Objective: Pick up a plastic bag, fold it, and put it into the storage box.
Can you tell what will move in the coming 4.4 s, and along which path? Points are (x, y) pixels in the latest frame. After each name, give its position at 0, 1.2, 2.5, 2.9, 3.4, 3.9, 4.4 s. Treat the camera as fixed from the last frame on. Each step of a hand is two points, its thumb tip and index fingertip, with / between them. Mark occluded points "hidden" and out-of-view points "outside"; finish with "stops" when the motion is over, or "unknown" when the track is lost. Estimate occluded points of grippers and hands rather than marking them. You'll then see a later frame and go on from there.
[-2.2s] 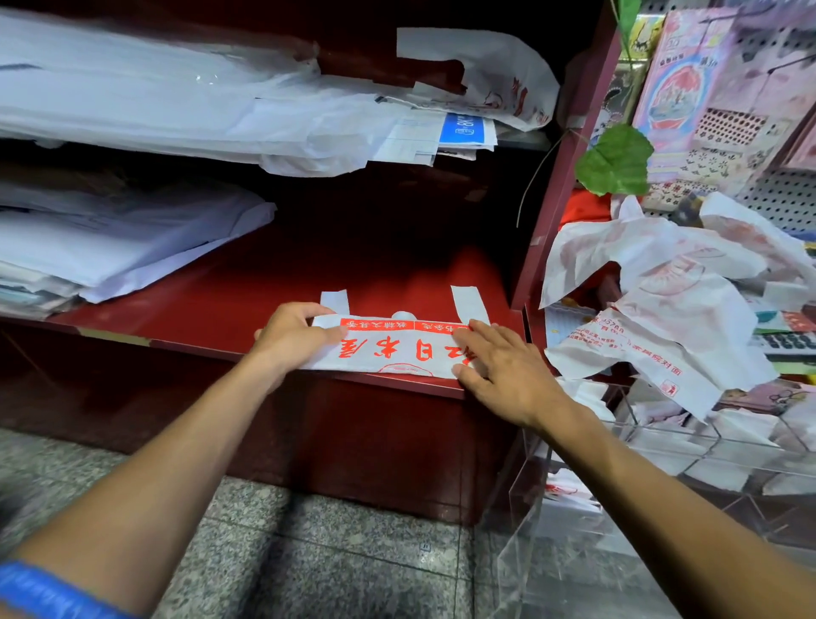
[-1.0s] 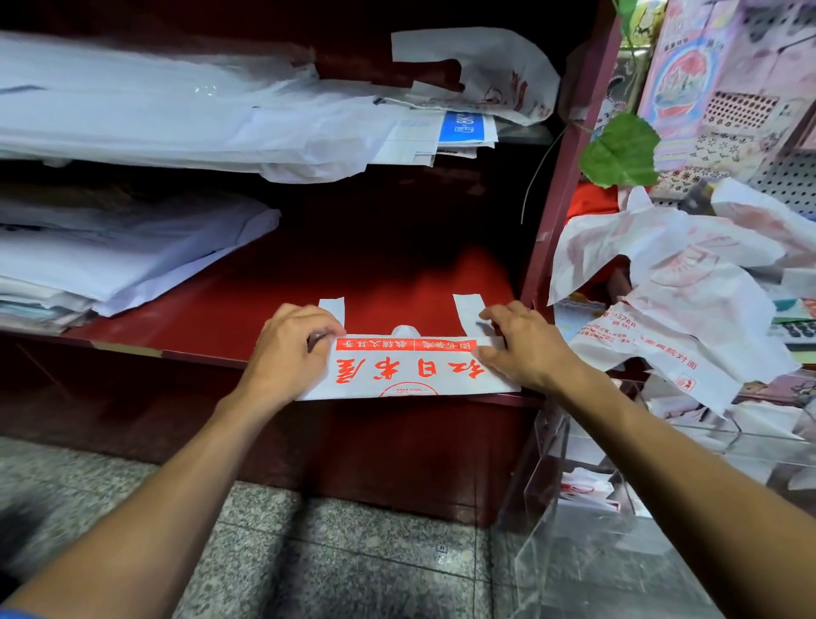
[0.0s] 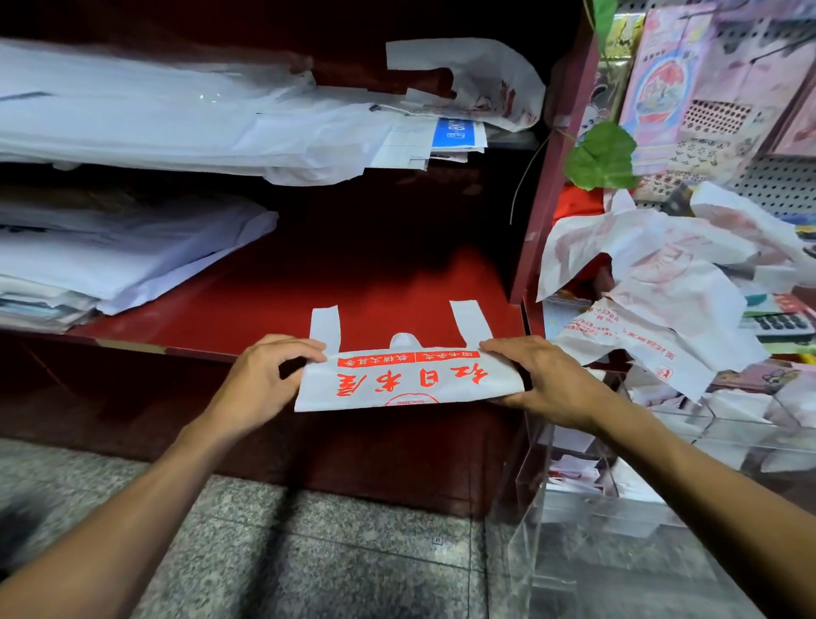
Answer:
white plastic bag with red print: (408, 378) (411, 330) (386, 349) (406, 348) (419, 325) stops
left hand: (309, 372)/(322, 358) (331, 364)/(339, 336) (326, 335)/(320, 329) (330, 356)/(334, 338) (370, 360)/(365, 348) (413, 404)/(414, 359) (400, 361)/(406, 358)
right hand: (492, 401)/(480, 339) (491, 323)/(495, 315) (453, 342)/(457, 341) (435, 375)/(433, 337) (410, 400)/(407, 336) (448, 388)/(431, 369) (456, 356)/(473, 372)

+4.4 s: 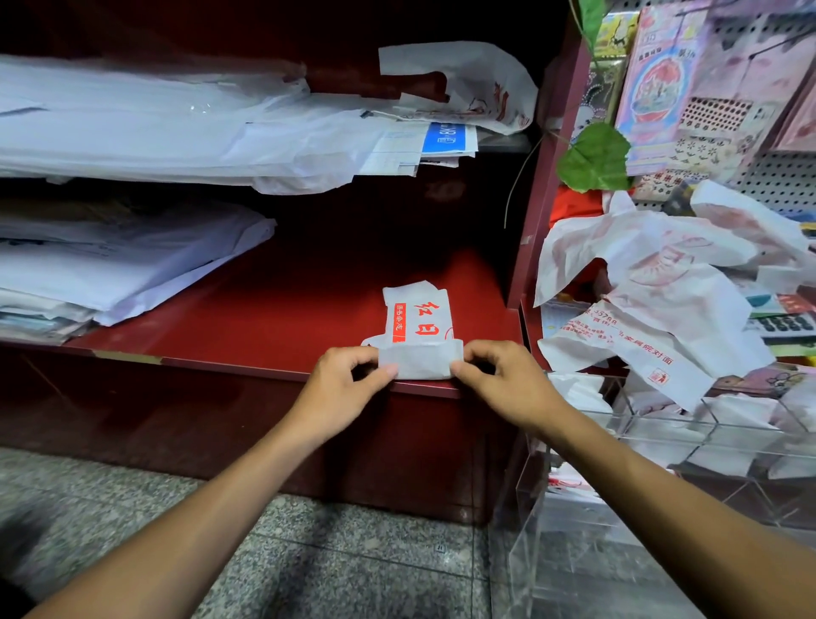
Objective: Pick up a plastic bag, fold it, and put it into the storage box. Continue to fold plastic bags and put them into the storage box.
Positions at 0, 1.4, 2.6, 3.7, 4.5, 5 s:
white plastic bag with red print: (418, 334) (407, 366) (403, 354) (395, 352) (397, 353) (513, 368)
left hand: (394, 368)/(401, 365) (400, 354)/(379, 324) (396, 323)/(410, 349) (370, 382)/(376, 358) (386, 374)/(392, 338) (495, 370)/(496, 362)
right hand: (451, 363)/(468, 379) (447, 410)/(430, 372) (428, 355)/(439, 362) (419, 361)/(423, 351) (407, 369)/(410, 341) (525, 388)/(528, 383)

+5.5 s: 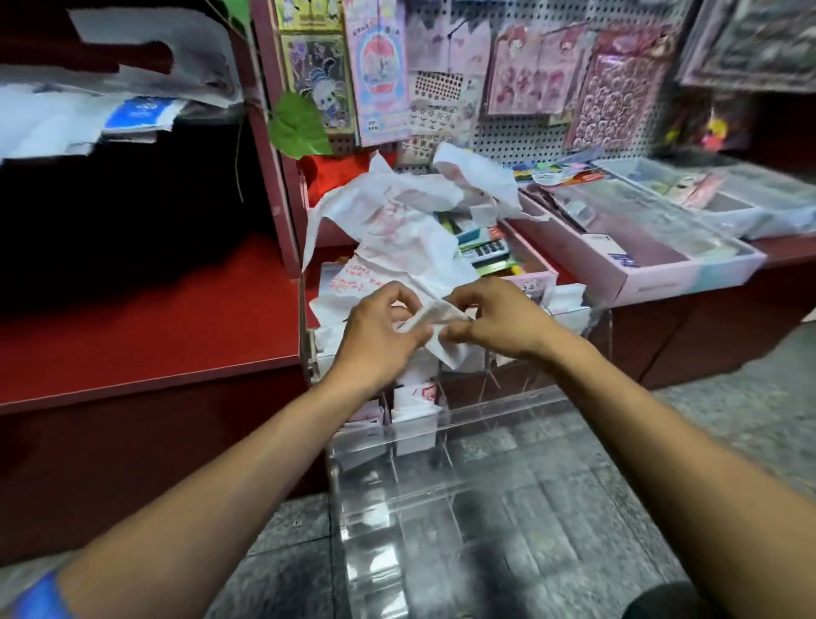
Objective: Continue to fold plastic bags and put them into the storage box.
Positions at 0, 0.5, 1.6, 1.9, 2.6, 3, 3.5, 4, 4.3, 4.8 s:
white plastic bag with red print: (437, 329) (509, 364) (467, 389) stops
white plastic bag with red print: (398, 265) (398, 265) (398, 265) (398, 265) (353, 301) (198, 325) (154, 357) (127, 393) (110, 328) (90, 323)
left hand: (430, 330)/(420, 314) (450, 339)/(449, 323) (395, 305)/(401, 297) (376, 347)/(376, 299) (330, 303)/(314, 289) (105, 304)/(103, 299) outside/(3, 353) (91, 337)/(98, 326) (20, 313)/(65, 294) (1, 323)/(59, 306)
right hand: (448, 335)/(451, 327) (527, 341)/(508, 339) (470, 325)/(486, 341) (424, 316)/(414, 270) (357, 267)/(354, 267) (212, 277)/(216, 287) (221, 282)/(190, 282) (98, 292)/(77, 241) (213, 291)/(220, 327) (198, 285)/(163, 323)

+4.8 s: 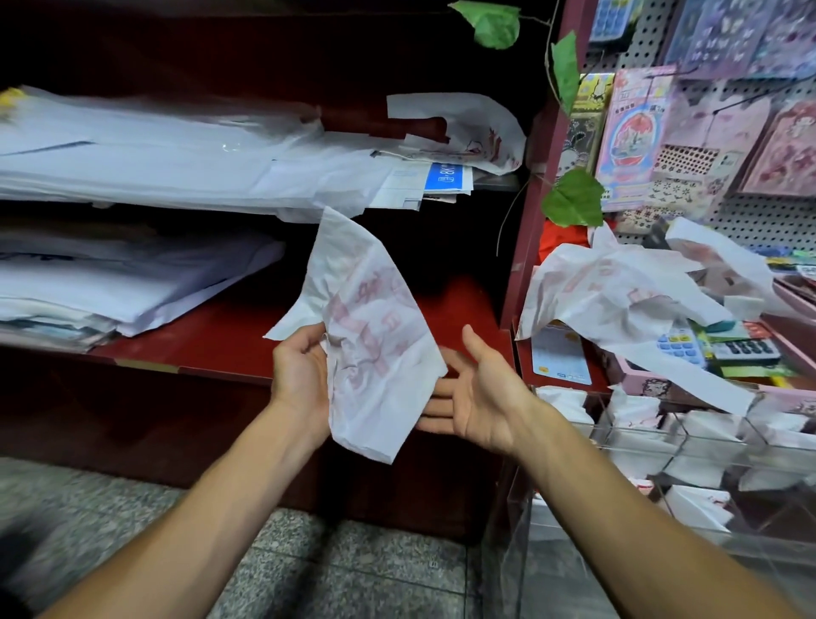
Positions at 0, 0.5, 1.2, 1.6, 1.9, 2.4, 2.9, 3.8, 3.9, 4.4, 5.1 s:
white plastic bag with red print: (370, 338) (400, 351) (418, 439) (433, 395) (445, 392) (422, 384) (439, 395) (382, 419) (382, 427) (396, 421) (411, 402)
left hand: (336, 329)/(371, 324) (330, 381)/(328, 381) (337, 379)/(332, 361) (343, 346)/(332, 353) (351, 357)/(339, 374) (342, 335)/(338, 299) (389, 374)/(390, 358) (316, 369)/(323, 341) (313, 370)/(322, 340) (328, 376)/(323, 337) (381, 386)/(382, 367)
right hand: (461, 327)/(420, 351) (466, 325)/(469, 300) (483, 376)/(451, 354) (470, 355)/(451, 326) (479, 354)/(464, 316) (486, 357)/(470, 318) (486, 364)/(474, 318) (457, 343)/(447, 328) (458, 341)/(447, 333) (464, 349)/(462, 300) (446, 375)/(445, 369)

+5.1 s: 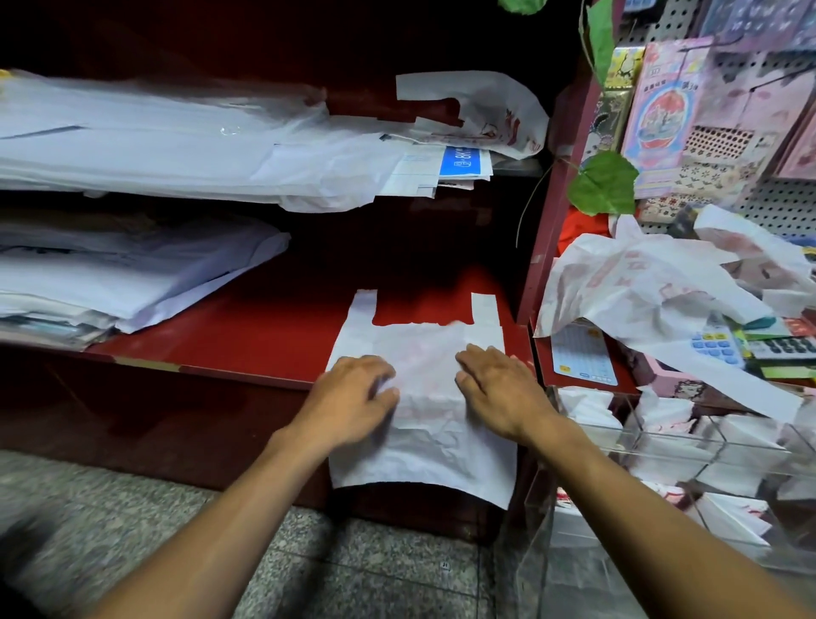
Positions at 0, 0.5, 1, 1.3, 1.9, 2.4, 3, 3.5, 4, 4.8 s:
white plastic bag with red print: (423, 402) (415, 357) (431, 346) (433, 357) (424, 338) (418, 341) (422, 342) (419, 345) (425, 343) (424, 340)
left hand: (393, 386)/(393, 366) (397, 347)/(397, 322) (410, 375)/(400, 362) (366, 436)/(364, 357) (343, 355)/(340, 370) (346, 357)/(333, 340) (340, 356)/(348, 360) (340, 354)/(348, 353) (338, 361)/(342, 352) (409, 369)/(419, 345)
right hand: (461, 374)/(459, 367) (444, 387)/(454, 377) (480, 414)/(459, 369) (488, 414)/(471, 397) (486, 359)/(484, 358) (488, 348)/(499, 341) (506, 356)/(496, 361) (499, 354)/(489, 349) (427, 377)/(430, 361) (426, 363)/(437, 326)

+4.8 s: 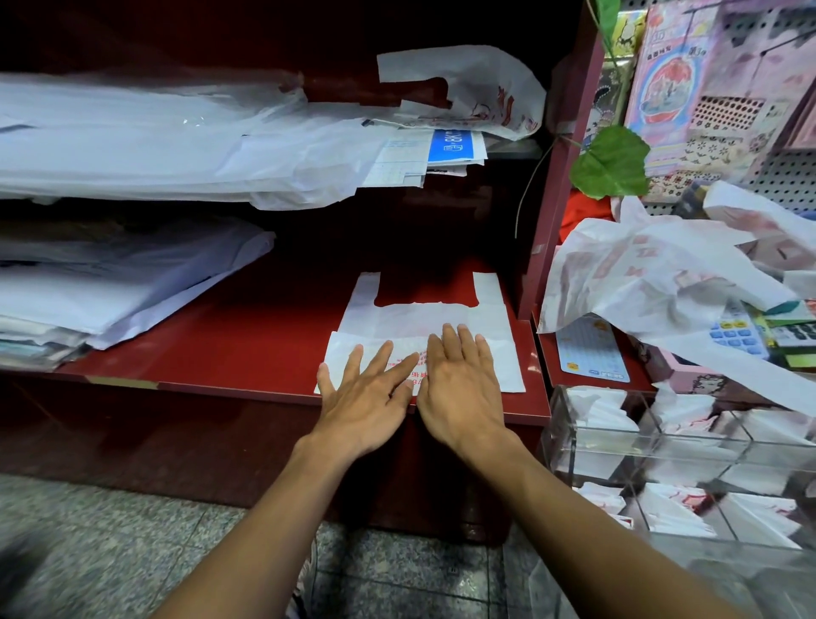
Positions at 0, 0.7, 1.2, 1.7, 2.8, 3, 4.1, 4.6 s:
white plastic bag with red print: (421, 342) (419, 350) (422, 348) (422, 350) (400, 361) (396, 354) (405, 359) (409, 374)
left hand: (406, 375)/(416, 347) (419, 377)/(402, 345) (424, 383)/(415, 344) (419, 381)/(409, 342) (306, 390)/(318, 372) (310, 370)/(321, 359) (328, 361)/(333, 359) (338, 379)/(329, 356)
right hand: (424, 368)/(434, 326) (432, 374)/(428, 338) (426, 372)/(433, 334) (450, 371)/(472, 338) (484, 392)/(476, 373) (483, 361)/(476, 365) (503, 367)/(491, 353) (437, 386)/(426, 346)

